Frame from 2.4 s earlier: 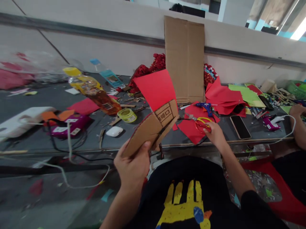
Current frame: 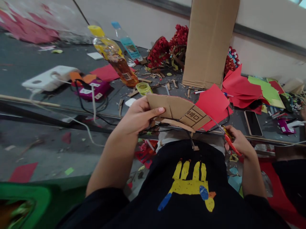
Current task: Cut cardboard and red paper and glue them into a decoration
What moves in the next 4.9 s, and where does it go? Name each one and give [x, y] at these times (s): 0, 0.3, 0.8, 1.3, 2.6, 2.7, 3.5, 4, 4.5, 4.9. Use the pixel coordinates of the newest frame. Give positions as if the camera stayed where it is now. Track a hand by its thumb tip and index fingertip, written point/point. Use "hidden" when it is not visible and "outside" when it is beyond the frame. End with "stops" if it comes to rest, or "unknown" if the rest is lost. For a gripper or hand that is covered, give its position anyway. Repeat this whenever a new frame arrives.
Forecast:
curved cardboard piece with red paper: [179, 111] [179, 112] [179, 112] [181, 114] [179, 96] [179, 92] [195, 95] [204, 92] stops
scissors with red and yellow handles: [227, 136] [226, 137] [226, 137] [224, 136] [222, 112] [224, 112] [231, 136] [226, 135] [225, 133] [225, 132]
left hand: [167, 110]/[164, 101] [168, 111]/[165, 102] [168, 111]/[164, 102] [169, 113]/[166, 104] [170, 96]/[168, 90] [169, 95]/[168, 91] [198, 79]/[203, 71] [208, 83]/[213, 83] [209, 81]/[209, 84] [208, 83]/[212, 83]
right hand: [224, 144]/[222, 134] [223, 144]/[222, 135] [224, 143]/[222, 135] [225, 143]/[221, 138] [217, 117]/[216, 114] [220, 117]/[215, 114] [237, 144]/[232, 142] [228, 143]/[225, 141] [228, 140]/[225, 138] [228, 140]/[225, 138]

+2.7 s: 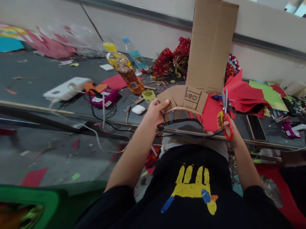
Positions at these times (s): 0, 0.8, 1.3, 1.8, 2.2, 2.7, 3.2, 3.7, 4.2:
curved cardboard piece with red paper: [182, 99] [197, 101] [206, 98] [206, 98] [205, 98] [205, 99] [207, 94] [208, 90] [209, 91]
scissors with red and yellow handles: [225, 116] [234, 141] [229, 140] [228, 138] [228, 137] [228, 137] [226, 134] [219, 124] [218, 122]
left hand: [173, 102]/[172, 97] [199, 86]/[204, 79] [209, 90]/[214, 90] [210, 88]/[211, 90] [209, 90]/[213, 90] [211, 92]/[211, 92] unknown
right hand: [222, 122]/[217, 118] [240, 149]/[234, 147] [231, 148]/[227, 145] [230, 145]/[227, 143] [230, 145]/[227, 142] [229, 143]/[227, 142] [225, 138]/[224, 138] [220, 131]/[221, 130] [218, 126]/[217, 126]

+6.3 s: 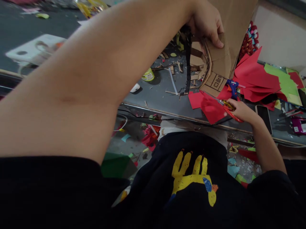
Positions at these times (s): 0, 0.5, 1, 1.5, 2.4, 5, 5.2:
curved cardboard piece with red paper: [218, 65] [219, 67] [219, 68] [219, 69] [218, 64] [214, 50] [202, 65]
scissors with red and yellow handles: [226, 106] [226, 107] [226, 108] [226, 108] [224, 107] [232, 112] [239, 106]
left hand: [224, 54]/[229, 52] [223, 54]/[225, 54] [228, 61]/[231, 56] [226, 61]/[231, 57] [226, 55]/[227, 49] [198, 38]/[204, 44] [196, 52]/[200, 60]
right hand: [222, 112]/[225, 109] [223, 112]/[226, 111] [221, 115]/[222, 109] [220, 115]/[221, 109] [224, 114]/[227, 112] [226, 119]/[226, 116] [232, 116]/[227, 110]

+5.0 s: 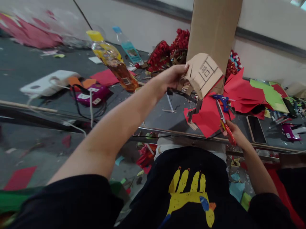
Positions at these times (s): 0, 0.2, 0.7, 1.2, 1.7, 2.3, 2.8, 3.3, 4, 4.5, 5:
curved cardboard piece with red paper: [202, 74] [193, 86] [204, 104] [199, 120] [192, 124] [174, 121] [175, 123] [175, 123] [176, 124] [177, 125] [179, 126]
scissors with red and yellow handles: [224, 123] [229, 117] [241, 109] [237, 126] [230, 126] [218, 139] stops
left hand: [188, 67]/[194, 71] [187, 77]/[191, 82] [193, 101]/[189, 95] [179, 130]/[182, 133] [196, 139]/[195, 132] [190, 127]/[184, 119] [191, 128]/[186, 120] [191, 128]/[185, 121] [192, 129]/[187, 123] [193, 130]/[189, 128] [195, 131]/[189, 124]
right hand: [220, 130]/[220, 128] [223, 127]/[220, 122] [224, 112]/[229, 111] [224, 123]/[228, 123] [216, 122]/[221, 124] [212, 148]/[218, 141] [211, 145]/[218, 139] [212, 146]/[217, 139] [214, 147]/[217, 141] [213, 145]/[217, 141] [211, 145]/[217, 138]

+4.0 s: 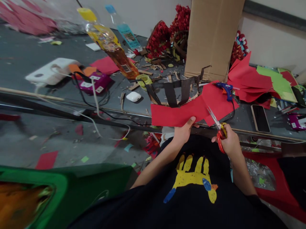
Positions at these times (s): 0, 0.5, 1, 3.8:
curved cardboard piece with red paper: [179, 112] [180, 113] [182, 114] [189, 116]
scissors with red and yellow handles: [219, 128] [220, 127] [219, 126] [221, 122]
left hand: [195, 117]/[190, 111] [196, 117]/[192, 116] [198, 119]/[192, 113] [202, 122]/[198, 119]
right hand: [216, 135]/[220, 130] [216, 134]/[220, 130] [214, 133]/[220, 127] [219, 127]/[222, 125]

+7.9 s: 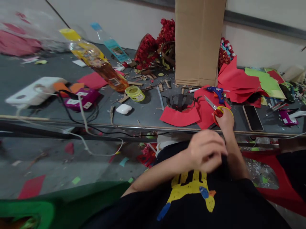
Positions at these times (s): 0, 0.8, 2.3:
curved cardboard piece with red paper: [181, 114] [179, 87] [185, 99]
scissors with red and yellow handles: [217, 110] [218, 107] [233, 109]
left hand: [221, 154]/[223, 154] [173, 84]/[180, 81] [183, 95]/[181, 89]
right hand: [214, 113]/[219, 109] [215, 113]/[220, 109] [230, 108]/[229, 110]

